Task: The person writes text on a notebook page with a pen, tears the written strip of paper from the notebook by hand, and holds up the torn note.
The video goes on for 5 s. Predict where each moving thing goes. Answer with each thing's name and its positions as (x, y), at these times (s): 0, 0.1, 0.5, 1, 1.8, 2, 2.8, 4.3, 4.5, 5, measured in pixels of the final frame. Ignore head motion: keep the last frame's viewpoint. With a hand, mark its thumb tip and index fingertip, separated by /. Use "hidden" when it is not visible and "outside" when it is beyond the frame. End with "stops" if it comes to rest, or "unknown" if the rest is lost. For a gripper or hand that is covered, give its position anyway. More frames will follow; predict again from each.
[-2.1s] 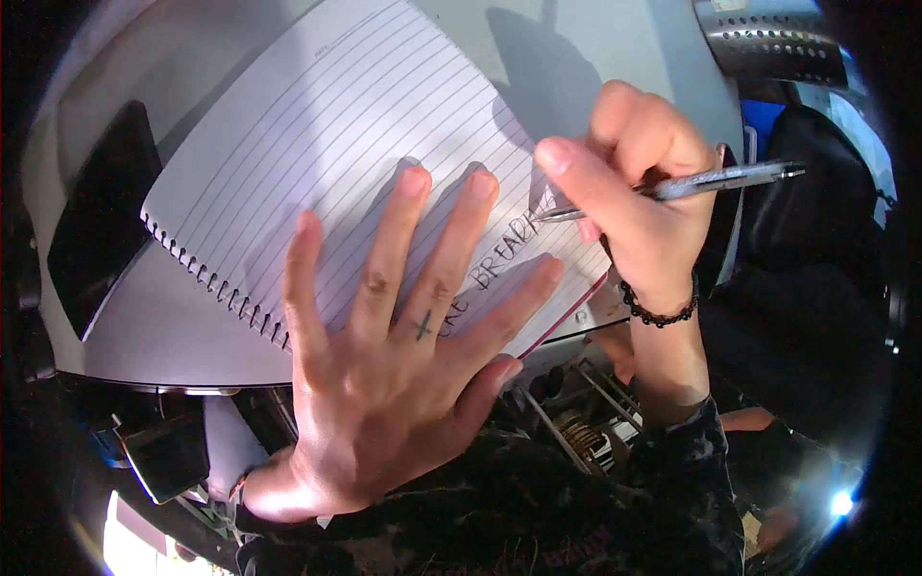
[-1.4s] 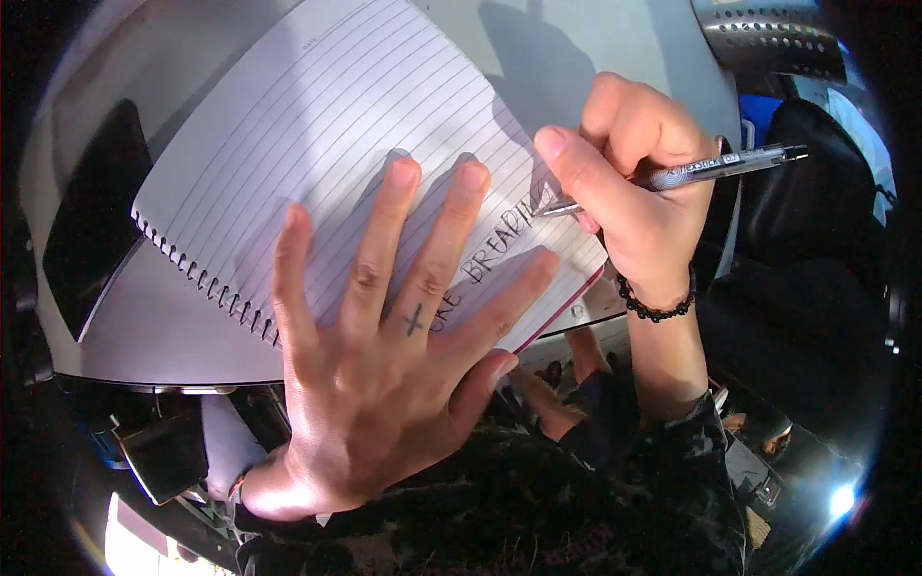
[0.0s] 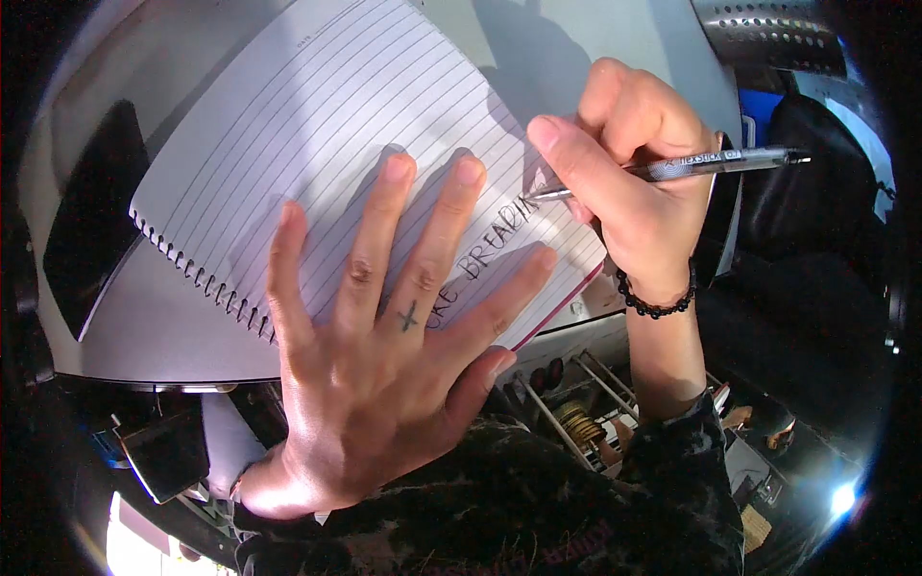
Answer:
black and clear pen: (671, 170) (671, 170) (674, 168) (670, 163) (672, 161) (672, 162) (669, 162) outside hidden hidden
spiral lined notebook: (355, 168) (355, 168) (355, 167) (358, 168) (353, 171) (355, 172) hidden (374, 246) stops
right hand: (549, 129)/(623, 177) (550, 129)/(622, 177) (554, 123)/(624, 169) (548, 122)/(621, 170) (562, 108)/(626, 157) (559, 112)/(621, 162) (552, 117)/(622, 160) outside outside outside

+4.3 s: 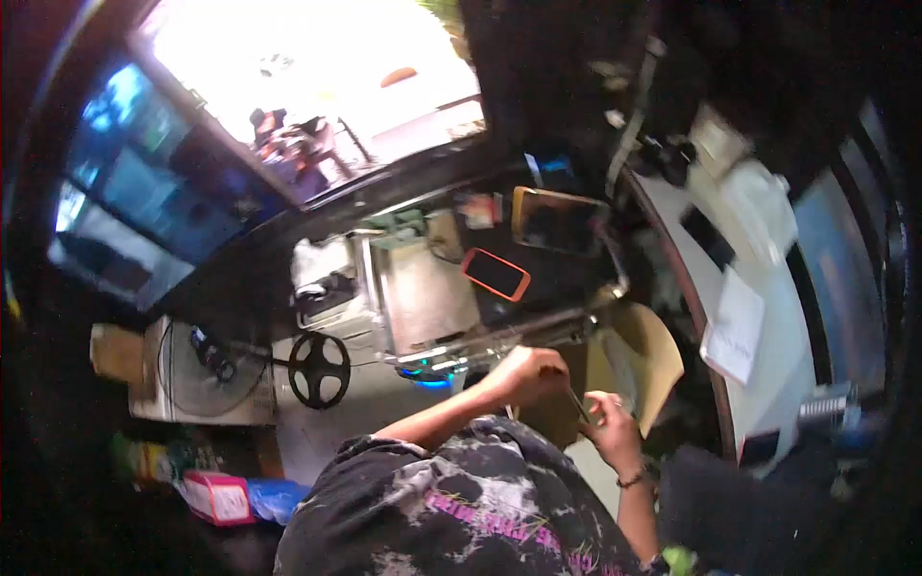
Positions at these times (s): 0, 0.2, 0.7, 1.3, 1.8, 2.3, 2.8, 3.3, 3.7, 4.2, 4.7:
left hand: (555, 376)/(556, 367) (391, 246)/(393, 246) (368, 230)/(362, 218) (454, 323)/(443, 318) (635, 351)/(641, 338) (703, 352)/(702, 354) (751, 333)/(758, 327) (754, 334)/(757, 330) (751, 328)/(758, 332) (751, 342)/(757, 338) (756, 370)/(757, 359)
right hand: (578, 420)/(595, 397) (578, 371)/(595, 353) (436, 338)/(448, 327) (661, 396)/(660, 411) (739, 372)/(738, 374) (744, 378)/(753, 374) (748, 375)/(755, 375) (756, 362)/(762, 367) stops

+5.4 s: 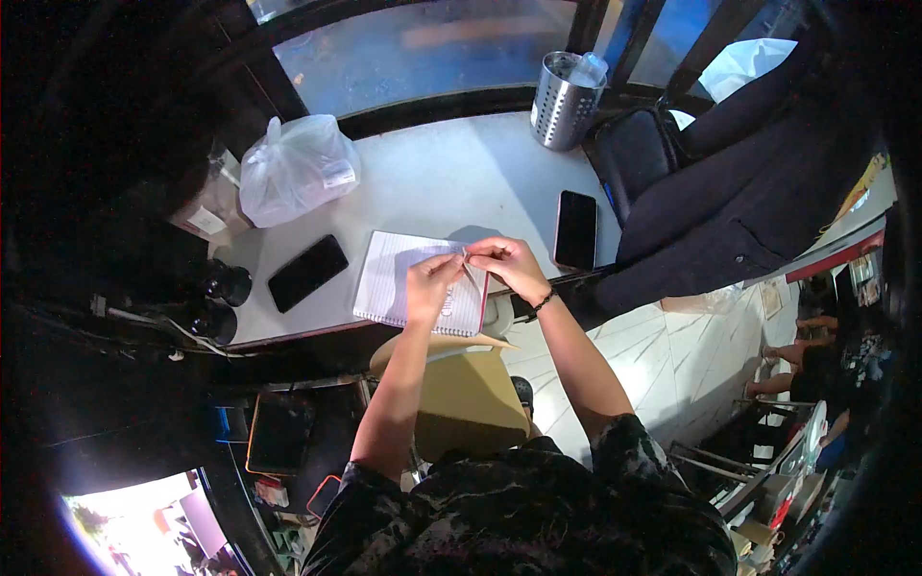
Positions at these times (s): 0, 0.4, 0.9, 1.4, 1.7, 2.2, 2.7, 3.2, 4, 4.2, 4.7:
left hand: (457, 257)/(460, 256) (458, 261)/(459, 259) (457, 262)/(458, 261) (452, 259)/(450, 256) (430, 262)/(433, 247) (424, 270)/(426, 244) (426, 273)/(425, 242) (425, 273)/(425, 243) (425, 273)/(425, 243) (427, 275)/(425, 243) (444, 308)/(422, 254)
right hand: (475, 261)/(470, 252) (469, 261)/(468, 254) (469, 266)/(469, 258) (471, 252)/(477, 250) (468, 248)/(465, 243) (446, 249)/(452, 242) (439, 247)/(445, 243) (438, 254)/(442, 245) (446, 265)/(449, 255) (447, 268)/(451, 257) (444, 277)/(452, 266)

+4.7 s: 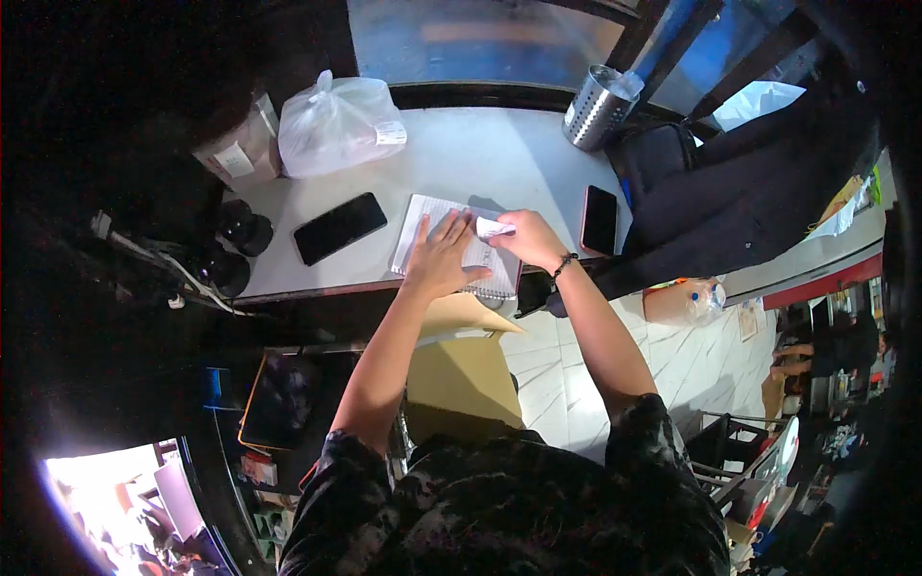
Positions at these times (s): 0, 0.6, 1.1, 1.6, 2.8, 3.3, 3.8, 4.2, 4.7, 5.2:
handwritten paper strip: (494, 248) (492, 257) (499, 266) (515, 268) (602, 523) outside outside outside outside outside
right hand: (493, 242)/(499, 233) (494, 255)/(498, 242) (502, 267)/(503, 253) (526, 262)/(526, 253) (649, 482)/(659, 456) outside outside outside outside outside

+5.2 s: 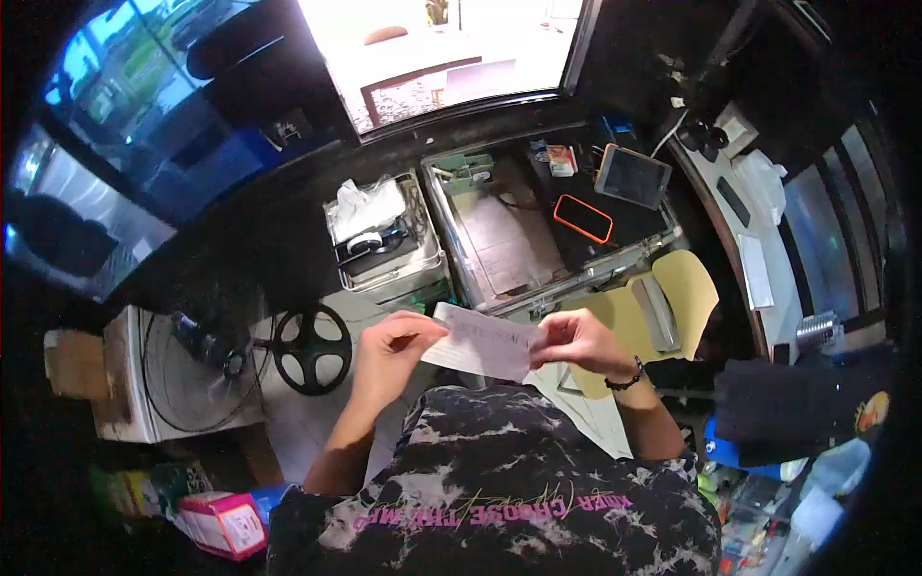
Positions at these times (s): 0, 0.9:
handwritten paper strip: (483, 344) (386, 327)
left hand: (436, 336)/(443, 329) (350, 350)/(343, 336)
right hand: (536, 358)/(533, 347) (435, 316)/(427, 274)

